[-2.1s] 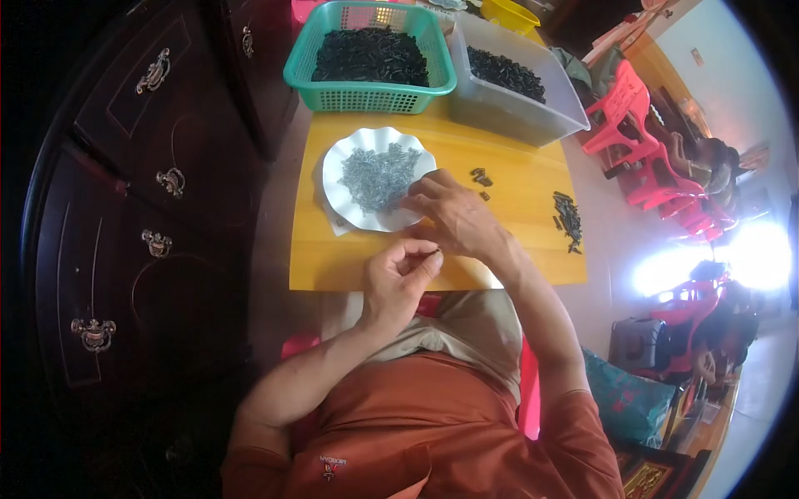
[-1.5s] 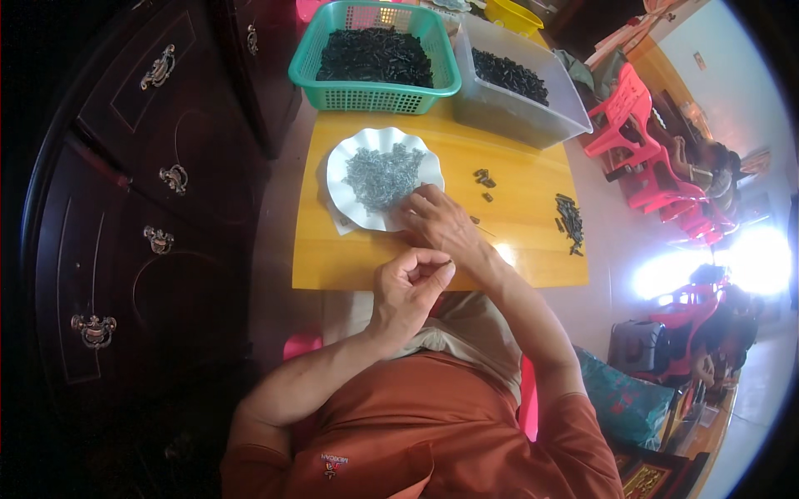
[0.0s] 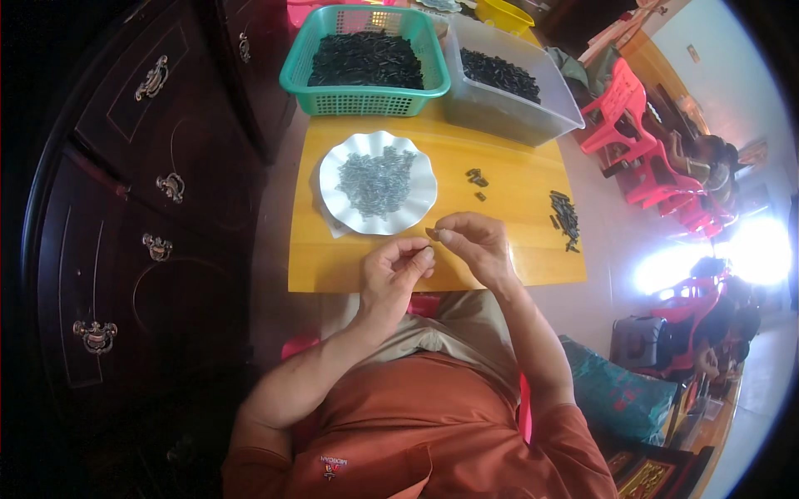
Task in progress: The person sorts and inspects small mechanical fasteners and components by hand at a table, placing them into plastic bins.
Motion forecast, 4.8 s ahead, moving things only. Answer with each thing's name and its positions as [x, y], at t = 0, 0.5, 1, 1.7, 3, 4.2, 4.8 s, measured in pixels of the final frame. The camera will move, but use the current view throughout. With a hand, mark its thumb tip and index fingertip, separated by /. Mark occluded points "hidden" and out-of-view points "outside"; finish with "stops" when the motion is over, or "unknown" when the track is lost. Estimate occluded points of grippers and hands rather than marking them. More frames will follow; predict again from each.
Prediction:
small black pin component: [431, 246] [440, 248] [437, 255] [436, 252] [408, 228] [443, 256] [444, 261]
tiny metal spring: [432, 232] [442, 248] [438, 255] [437, 252] hidden hidden hidden
left hand: [429, 252]/[429, 244] [434, 255]/[434, 250] [434, 258]/[431, 257] [435, 259]/[427, 253] [408, 237]/[400, 234] [438, 261]/[436, 252] [440, 268]/[433, 259]
right hand: [442, 234]/[438, 228] [447, 255]/[444, 249] [444, 264]/[440, 261] [443, 257]/[439, 261] [430, 203]/[425, 201] [451, 256]/[448, 256] [454, 270]/[446, 264]

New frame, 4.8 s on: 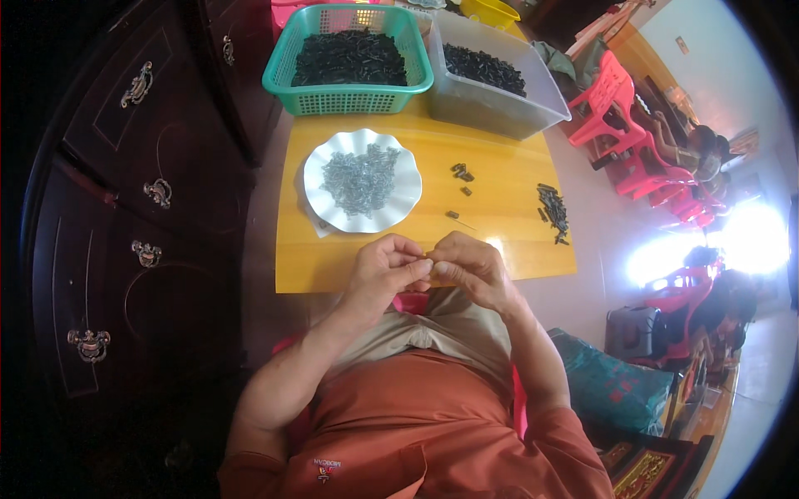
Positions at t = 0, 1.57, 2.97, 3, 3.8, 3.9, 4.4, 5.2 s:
small black plastic cap: hidden [455, 170] [449, 226] [450, 226] [461, 216] stops
small black plastic cap: hidden hidden hidden hidden [463, 171] [463, 171] [461, 173] [487, 192]
right hand: [441, 265]/[432, 260] [460, 170]/[462, 171] [458, 227]/[449, 221] [457, 229]/[448, 223] [476, 200]/[478, 197] [483, 184]/[482, 180] [464, 174]/[467, 170] [490, 191]/[491, 188]

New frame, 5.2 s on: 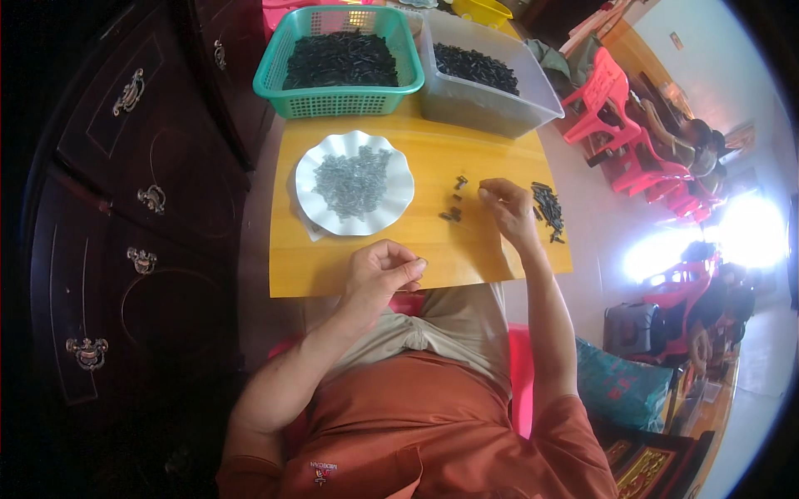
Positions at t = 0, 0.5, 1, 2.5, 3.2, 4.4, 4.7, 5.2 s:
small black pin component: [422, 259] [422, 260] [425, 271] [454, 270] [460, 275] [442, 266] stops
small black plastic cap: [481, 192] [463, 199] [468, 208] stops
small black plastic cap: [457, 196] [457, 196] [479, 199] [462, 268] [463, 275] hidden hidden hidden
left hand: [422, 264]/[413, 262] [422, 264]/[413, 262] [425, 276]/[418, 274] [448, 272]/[444, 267] [458, 279]/[449, 261] [441, 271]/[431, 261] stops
right hand: [483, 192]/[484, 188] [465, 202]/[468, 196] [483, 204]/[483, 196] [470, 266]/[466, 257] [467, 275]/[463, 275] [442, 283]/[452, 261] [437, 282]/[449, 264] [438, 278]/[451, 256]

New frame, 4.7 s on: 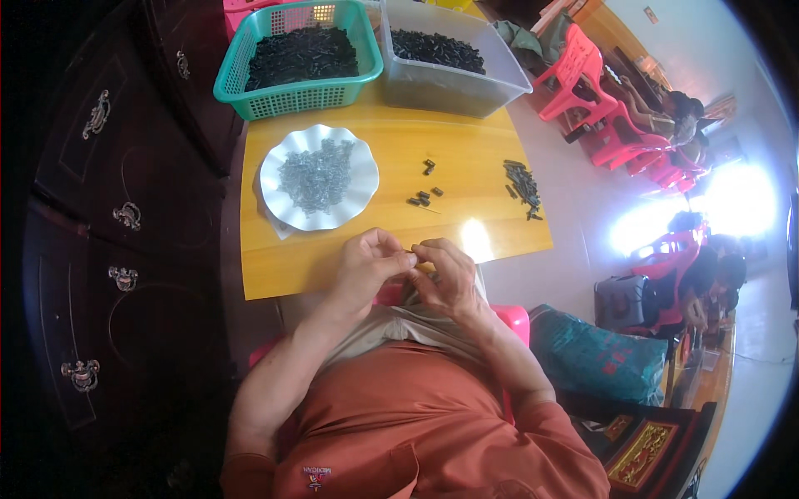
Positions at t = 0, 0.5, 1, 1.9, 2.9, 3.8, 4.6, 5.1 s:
small black pin component: [413, 253] [415, 250] [417, 249] [419, 253] [423, 256] [425, 248] [409, 173] [362, 74]
left hand: [410, 257]/[399, 248] [412, 254]/[403, 249] [413, 254]/[405, 249] [415, 257]/[408, 249] [418, 260]/[416, 262] [418, 253]/[422, 257] [395, 232]/[403, 237] [395, 232]/[399, 234]
right hand: [410, 269]/[420, 249] [411, 265]/[421, 241] [415, 263]/[424, 243] [429, 259]/[424, 253] [428, 262]/[431, 256] [421, 262]/[429, 238] [406, 184]/[416, 162] [361, 75]/[370, 70]

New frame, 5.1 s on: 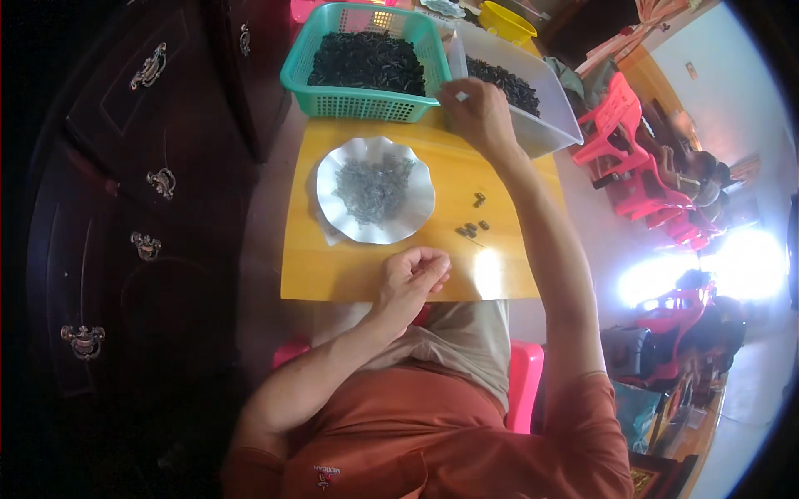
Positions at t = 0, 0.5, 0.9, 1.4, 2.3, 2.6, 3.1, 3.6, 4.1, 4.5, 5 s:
small black plastic cap: [477, 203] [477, 203] [477, 203] [482, 204] [497, 218] [459, 270] [460, 276] [456, 269] [459, 269] [456, 272] hidden
right hand: [440, 99]/[446, 95] [490, 183]/[494, 183] [498, 215]/[500, 211] [494, 217]/[492, 207] [501, 221]/[499, 214] [463, 279]/[466, 273] [464, 278]/[461, 275] [459, 288]/[456, 267] [455, 289]/[461, 271] [454, 292]/[459, 273] [452, 237]/[450, 224]

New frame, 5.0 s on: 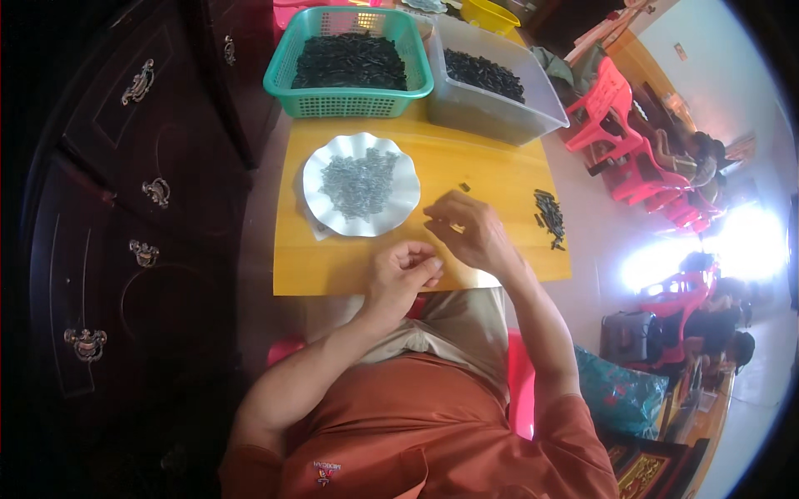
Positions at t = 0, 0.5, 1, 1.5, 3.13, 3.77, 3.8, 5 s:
tiny metal spring: hidden hidden hidden [396, 171] [408, 189] [412, 215] [412, 215] [406, 211]
left hand: [439, 260]/[436, 255] [443, 261]/[439, 257] [438, 256]/[436, 252] [434, 254]/[433, 249] [416, 234]/[418, 227] [406, 219]/[414, 222] [406, 219]/[414, 221] [401, 216]/[404, 217]
right hand: [436, 226]/[433, 213] [406, 165]/[399, 156] [401, 167]/[405, 164] [408, 179]/[409, 175] [410, 191]/[411, 192] [418, 216]/[414, 217] [419, 216]/[414, 217] [414, 213]/[418, 207]

